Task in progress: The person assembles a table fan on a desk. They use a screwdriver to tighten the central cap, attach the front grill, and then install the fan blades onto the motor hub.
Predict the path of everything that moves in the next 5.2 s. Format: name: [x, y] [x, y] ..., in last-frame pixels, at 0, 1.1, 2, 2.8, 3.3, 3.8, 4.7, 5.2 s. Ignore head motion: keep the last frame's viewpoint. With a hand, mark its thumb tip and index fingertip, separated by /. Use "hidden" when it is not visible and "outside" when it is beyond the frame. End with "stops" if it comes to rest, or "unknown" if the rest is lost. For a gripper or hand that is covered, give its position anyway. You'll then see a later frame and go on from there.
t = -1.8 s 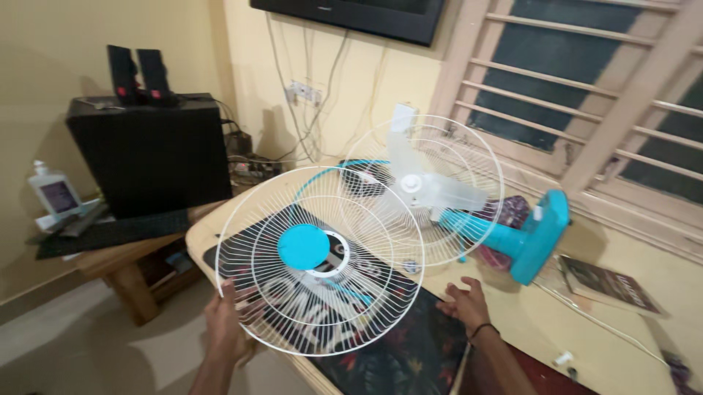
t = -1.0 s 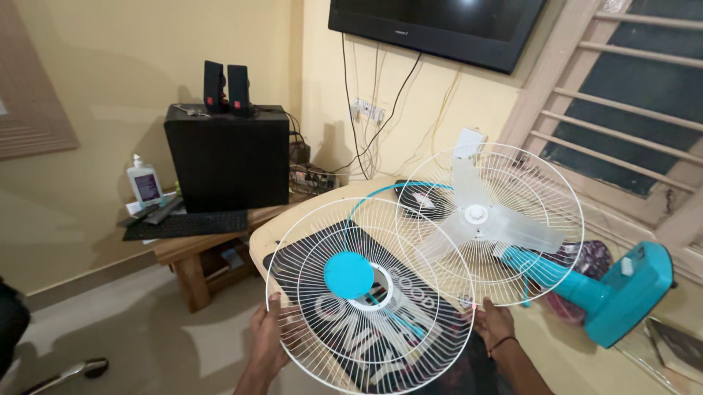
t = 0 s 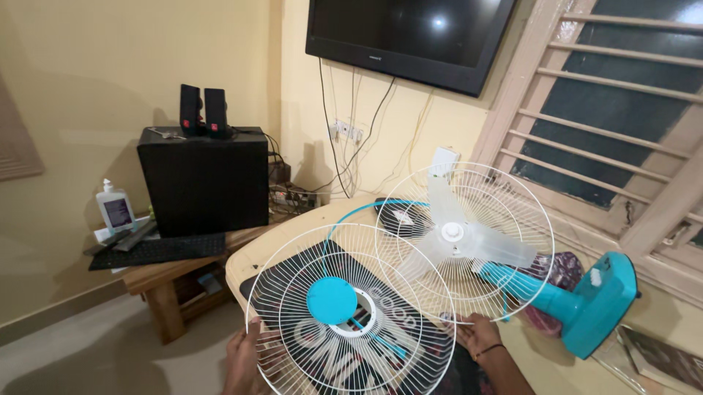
white wire front grill with blue centre: [347, 312] [325, 291] [292, 268] [333, 261] [354, 255] [361, 253] [368, 252] [368, 252]
turquoise table fan with rear grill: [499, 274] [503, 274] [514, 287] [528, 302] [529, 304] [530, 306] stops
translucent three-blade fan rotor: [454, 234] [458, 235] [471, 248] [485, 268] [486, 272] [489, 279] [497, 286] [499, 287]
white round hub cap: [453, 232] [456, 233] [471, 245] [485, 265] [486, 269] [488, 278] [490, 285] [490, 286]
left hand: [255, 317]/[265, 321] [241, 316]/[253, 314] [221, 312]/[231, 312] [283, 280]/[286, 282] [319, 277]/[314, 275] [319, 284]/[302, 277] [394, 318]/[383, 310] [401, 325]/[394, 316]
right hand: [462, 314]/[463, 314] [484, 317]/[486, 313] [507, 333]/[506, 329] [525, 362]/[521, 356] [527, 371]/[523, 366] [530, 380]/[526, 372] [620, 394]/[607, 393] [554, 382]/[556, 370]

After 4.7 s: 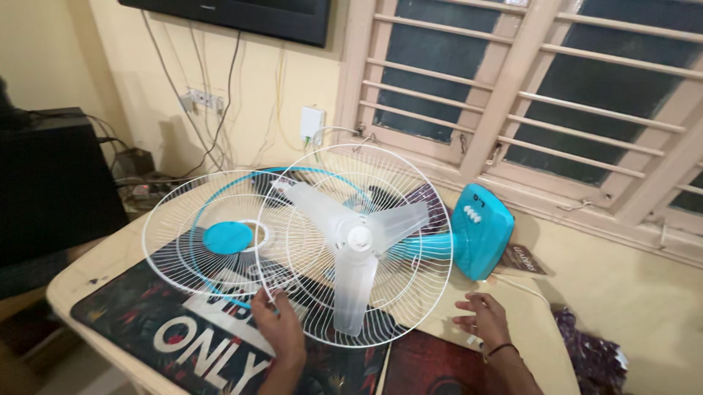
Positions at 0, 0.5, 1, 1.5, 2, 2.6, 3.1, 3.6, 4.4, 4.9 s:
turquoise table fan with rear grill: [398, 248] [398, 248] [407, 254] [414, 263] [414, 261] stops
translucent three-blade fan rotor: [358, 237] [359, 238] [370, 246] [378, 260] [376, 256] stops
white round hub cap: [359, 237] [361, 238] [372, 248] [380, 262] [379, 259] stops
left hand: [280, 292]/[268, 287] [288, 297]/[281, 290] [288, 305]/[282, 299] [288, 320]/[284, 313] [292, 313]/[264, 302] [359, 255]/[349, 231] [360, 269]/[352, 246] stops
right hand: [471, 295]/[464, 297] [428, 301]/[430, 291] [439, 319]/[441, 306] [447, 341]/[448, 326] [441, 339]/[444, 324] [441, 333]/[466, 306] [421, 319]/[420, 311] [413, 289]/[414, 279] [380, 265]/[383, 252] [370, 258]/[386, 258]

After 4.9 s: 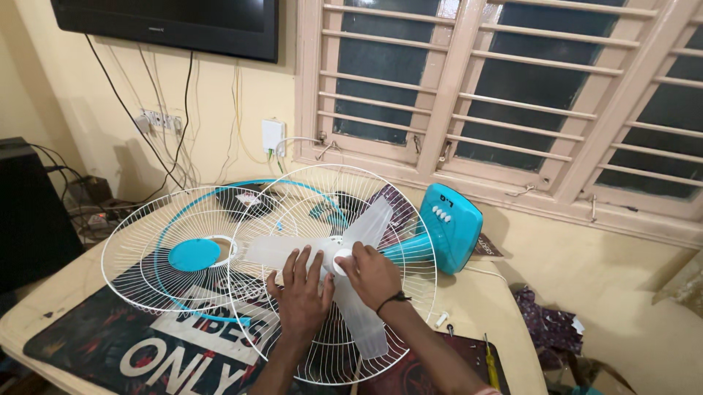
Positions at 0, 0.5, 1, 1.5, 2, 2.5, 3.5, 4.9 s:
left hand: [329, 277]/[319, 254] [328, 279]/[318, 255] [326, 279]/[315, 255] [319, 271]/[319, 247] [323, 261]/[329, 244] [349, 278]/[339, 256] [360, 266]/[333, 264] [349, 283]/[356, 260]
right hand: [339, 260]/[355, 258] [333, 263]/[349, 257] [333, 264]/[346, 257] [362, 267]/[368, 246] [383, 260]/[381, 244] [386, 266]/[386, 257] [387, 267]/[387, 257] [388, 275]/[387, 264]

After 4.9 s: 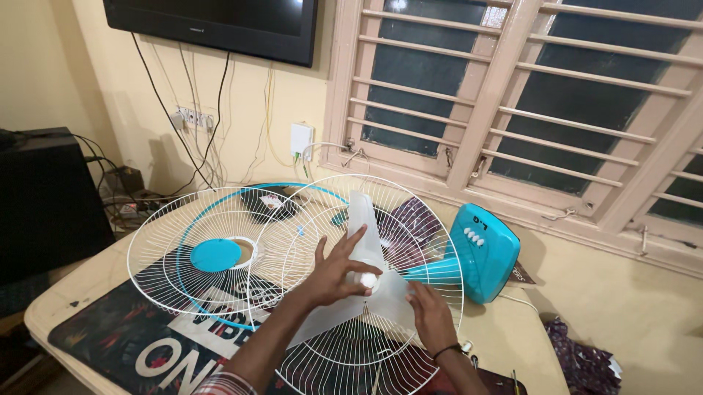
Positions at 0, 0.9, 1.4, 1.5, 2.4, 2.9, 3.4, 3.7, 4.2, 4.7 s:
left hand: [368, 301]/[377, 277] [382, 298]/[359, 271] [383, 283]/[356, 284] [384, 281]/[357, 281] [376, 291]/[362, 265] [357, 292]/[338, 267] [354, 293]/[338, 269] [353, 291]/[338, 268] [356, 299]/[336, 278] [352, 295]/[334, 267]
right hand: [410, 296]/[410, 283] [410, 299]/[410, 287] [410, 300]/[411, 287] [409, 300]/[411, 287] [409, 295]/[411, 280] [365, 294]/[368, 272] [361, 292]/[372, 277] [356, 280]/[374, 278] [359, 273]/[377, 285] [388, 288]/[380, 266]

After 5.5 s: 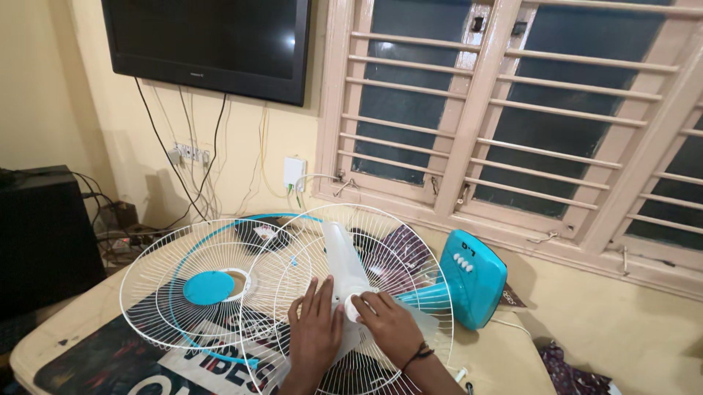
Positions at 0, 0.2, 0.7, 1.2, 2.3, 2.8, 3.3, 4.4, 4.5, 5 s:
right hand: [359, 321]/[354, 298] [358, 322]/[354, 298] [356, 319]/[355, 301] [356, 319]/[353, 298] [352, 315]/[357, 301] [358, 322]/[348, 297] [356, 321]/[341, 303] [340, 309]/[356, 303] [339, 308]/[358, 304] [344, 315]/[359, 300]

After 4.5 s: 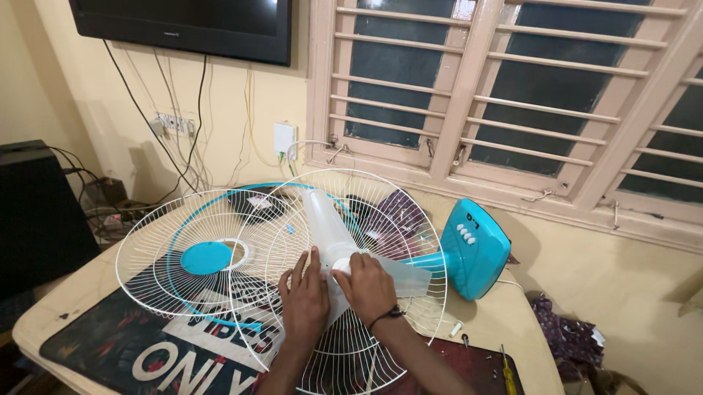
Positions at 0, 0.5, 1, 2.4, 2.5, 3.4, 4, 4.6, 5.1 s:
right hand: [335, 273]/[353, 268] [339, 279]/[354, 265] [355, 284]/[337, 267] [356, 289]/[334, 271] [355, 288]/[337, 271] [353, 286]/[337, 265] [332, 280]/[343, 266] [332, 279]/[348, 266] [348, 291]/[329, 276]

